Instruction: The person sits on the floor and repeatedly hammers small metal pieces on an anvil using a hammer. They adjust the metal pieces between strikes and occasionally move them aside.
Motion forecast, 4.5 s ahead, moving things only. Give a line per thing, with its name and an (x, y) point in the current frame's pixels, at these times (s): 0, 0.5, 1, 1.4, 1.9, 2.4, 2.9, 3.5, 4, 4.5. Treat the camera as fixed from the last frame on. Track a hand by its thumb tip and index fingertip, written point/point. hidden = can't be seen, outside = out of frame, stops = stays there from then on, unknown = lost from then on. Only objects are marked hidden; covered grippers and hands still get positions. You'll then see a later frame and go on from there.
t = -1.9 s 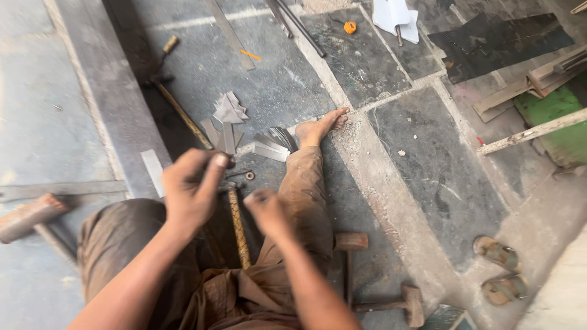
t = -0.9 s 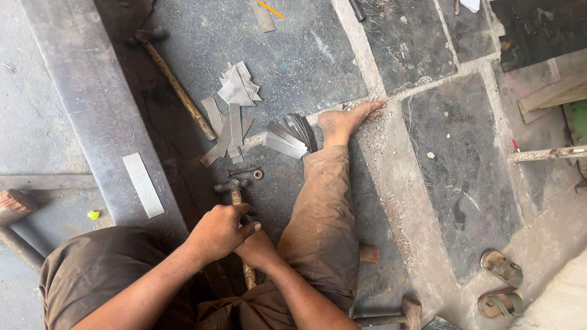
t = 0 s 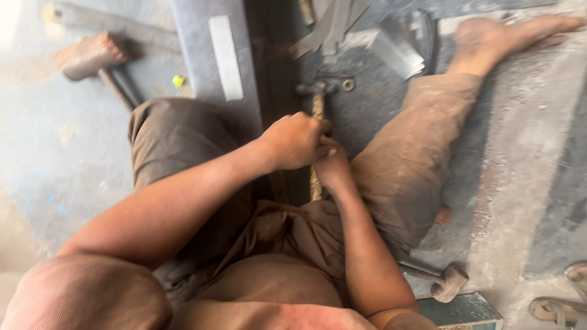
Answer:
ball-peen hammer with yellow patterned handle: (318, 110) (318, 110) (328, 99) (287, 39) (298, 44) (328, 92) (337, 152) (334, 176) stops
thin rectangular metal strip: (226, 58) hidden hidden hidden (252, 32) (178, 15) outside (341, 141) (350, 95) (418, 48)
left hand: (331, 149)/(326, 136) (295, 70)/(289, 60) unknown
right hand: (310, 148)/(306, 144) (308, 152)/(311, 128) (309, 148)/(315, 138) (275, 131)/(294, 100) (289, 117)/(305, 86) (307, 132)/(314, 119) (322, 164)/(345, 158) (341, 142)/(334, 146) (350, 126)/(346, 122) (410, 74)/(420, 59)

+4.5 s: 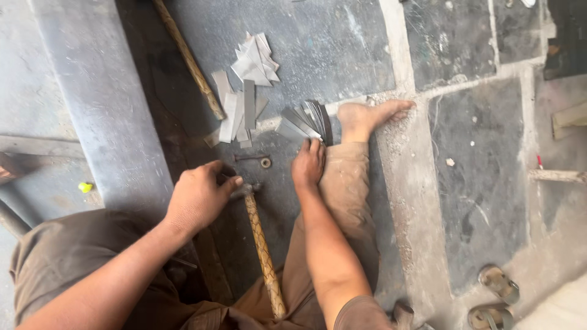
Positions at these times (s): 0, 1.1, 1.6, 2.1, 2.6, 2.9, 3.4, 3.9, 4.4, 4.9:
ball-peen hammer with yellow patterned handle: (260, 243) (260, 243) (260, 243) (260, 243) (260, 243) (257, 240) (250, 234) (337, 222) (253, 193) (213, 192)
small dark steel flatter block: hidden hidden hidden hidden (180, 276) (182, 256) (120, 168) (118, 164) (115, 160) (121, 173)
thin rectangular metal strip: hidden (269, 131) (253, 206) (230, 217) (195, 192) (141, 177) (144, 186) (143, 182) stops
left hand: (239, 179)/(226, 175) (232, 158)/(218, 132) (232, 226)/(235, 204) (201, 239)/(196, 226) (183, 261)/(171, 233) (177, 263)/(187, 245) (142, 174)/(116, 152) unknown
right hand: (301, 145)/(306, 133) (283, 153)/(282, 149) (280, 224)/(279, 225) (247, 231)/(251, 237) (189, 219)/(186, 226) (125, 212)/(138, 203) (232, 257)/(246, 242) (226, 258)/(243, 246) (209, 261)/(218, 257) (216, 245)/(227, 227)

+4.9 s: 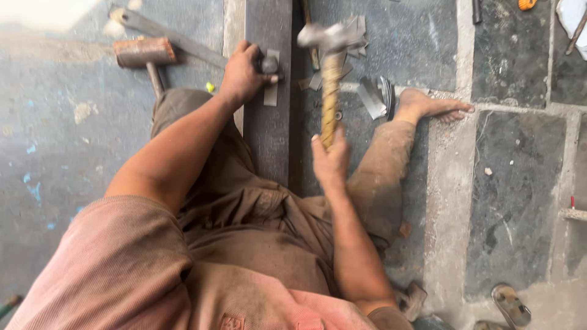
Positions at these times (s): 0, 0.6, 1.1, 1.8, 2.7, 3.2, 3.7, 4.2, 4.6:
ball-peen hammer with yellow patterned handle: (330, 92) (316, 112) (303, 118) (306, 134) (315, 154) stops
small dark steel flatter block: (268, 65) (270, 91) (270, 94) (276, 162) stops
thin rectangular metal strip: (271, 79) (271, 77) (272, 74) (264, 75) (306, 122) (324, 143) (363, 99) hidden hidden
left hand: (278, 86)/(264, 61) (274, 107)/(264, 78) (271, 111)/(261, 82) (273, 75)/(222, 56) (317, 114)/(316, 113) (324, 113)/(317, 107) (338, 87)/(326, 81) (339, 97)/(326, 91) (347, 105)/(341, 112)
right hand: (316, 135)/(329, 122) (318, 151)/(332, 137) (314, 156)/(329, 139) (294, 149)/(307, 151) (336, 132)/(342, 131) (337, 141)/(331, 146) (356, 112)/(362, 109) (360, 105)/(368, 106) (363, 128)/(367, 129)

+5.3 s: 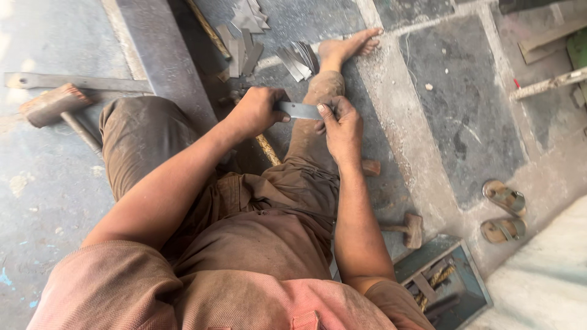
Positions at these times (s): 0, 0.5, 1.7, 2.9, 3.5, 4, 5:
ball-peen hammer with yellow patterned handle: (263, 142) (263, 142) (247, 123) (304, 18) (308, 38) (234, 92) (251, 119)
small dark steel flatter block: (225, 157) (225, 157) (166, 80) (166, 74) (174, 91) (174, 94) (213, 152)
thin rectangular metal strip: (299, 111) (241, 113) (181, 95) (184, 94) (177, 89) (173, 85) (172, 89)
left hand: (285, 122)/(281, 108) (216, 119)/(212, 106) (183, 99)/(171, 85) (179, 87)/(159, 70) (191, 102)/(171, 82) (192, 108)/(170, 86) (203, 126)/(186, 111)
right hand: (319, 105)/(319, 104) (253, 105)/(263, 116) (238, 145)/(256, 144) (243, 81)/(249, 76) (264, 99)/(273, 91) (252, 126)/(255, 114) (260, 148)/(261, 140)

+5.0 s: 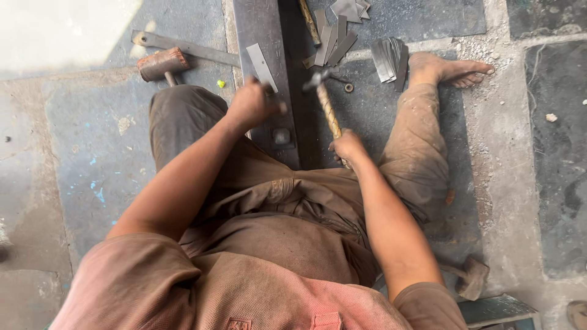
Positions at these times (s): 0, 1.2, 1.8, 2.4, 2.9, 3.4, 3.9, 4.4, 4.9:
ball-peen hammer with yellow patterned handle: (328, 112) (329, 133) (329, 133) (329, 133) (329, 133) (329, 133) (329, 133) hidden hidden
small dark steel flatter block: (282, 137) (282, 137) (282, 137) (282, 137) (282, 137) (282, 137) (282, 137) (282, 137) (265, 123)
thin rectangular metal strip: (261, 68) (329, 106) (345, 104) (404, 63) hidden hidden hidden hidden hidden
thin rectangular metal strip: hidden hidden hidden hidden (399, 77) (337, 98) (318, 96) (297, 93) (272, 71)
left hand: (280, 109)/(268, 91) (311, 105)/(306, 106) (314, 85)/(302, 75) (304, 90)/(295, 88) (305, 86)/(299, 81) (322, 107)/(323, 80) (303, 99)/(293, 91) (290, 127)/(281, 98) (270, 133)/(267, 122)
right hand: (329, 144)/(332, 135) (332, 107)/(333, 110) (356, 105)/(350, 109) (397, 90)/(405, 87) (391, 85)/(400, 89) (353, 102)/(359, 99) (337, 96)/(342, 97) (311, 93)/(304, 103) (273, 94)/(279, 70)

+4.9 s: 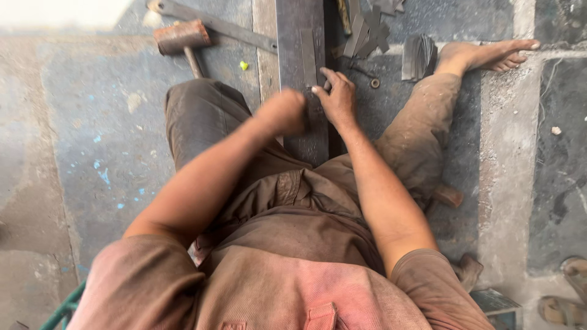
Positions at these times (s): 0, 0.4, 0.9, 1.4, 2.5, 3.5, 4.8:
ball-peen hammer with yellow patterned handle: hidden hidden (342, 116) (482, 3) (364, 53) (561, 87) (356, 96)
small dark steel flatter block: (298, 115) (286, 22) (312, 19) (305, 18) (302, 36) (299, 72) (318, 136)
thin rectangular metal strip: (309, 59) (306, 48) (306, 55) (304, 54) (299, 55) (301, 51) (331, 75)
left hand: (297, 123)/(294, 112) (292, 41)/(287, 13) (311, 42)/(309, 7) (306, 41)/(300, 7) (305, 59)/(295, 34) (299, 89)/(286, 61) (318, 90)/(320, 68)
right hand: (308, 84)/(318, 59) (324, 73)/(342, 60) (336, 133)/(338, 133) (413, 47)/(427, 30) (352, 87)/(365, 71) (425, 94)/(441, 93) (337, 95)/(331, 95)

